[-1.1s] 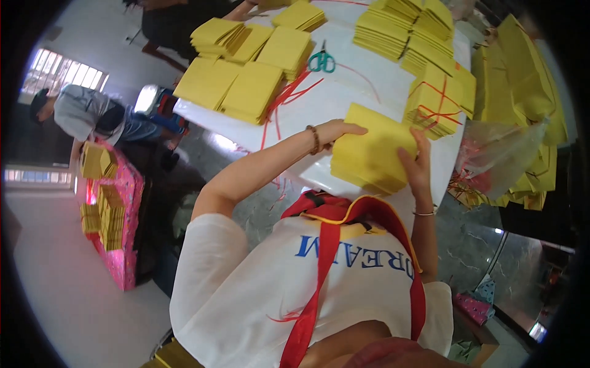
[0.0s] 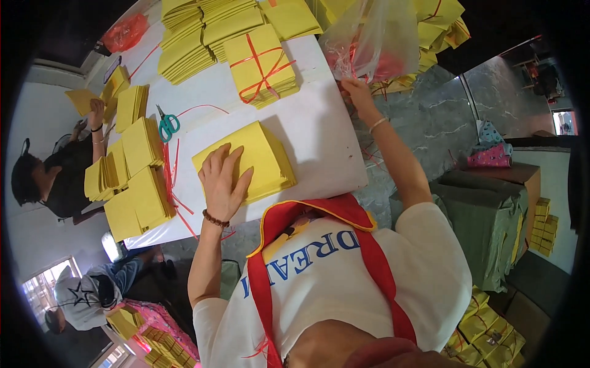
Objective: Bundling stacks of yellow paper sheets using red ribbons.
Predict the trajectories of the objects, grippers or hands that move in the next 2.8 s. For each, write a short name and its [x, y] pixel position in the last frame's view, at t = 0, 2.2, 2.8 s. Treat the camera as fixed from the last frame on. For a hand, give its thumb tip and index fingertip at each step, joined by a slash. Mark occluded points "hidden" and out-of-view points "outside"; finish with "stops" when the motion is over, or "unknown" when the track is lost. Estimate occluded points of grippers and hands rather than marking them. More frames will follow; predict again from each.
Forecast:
red ribbon: hidden [430, 31] [253, 129]
left hand: [249, 173]/[240, 151] [253, 162]/[246, 142] [203, 145]/[233, 142]

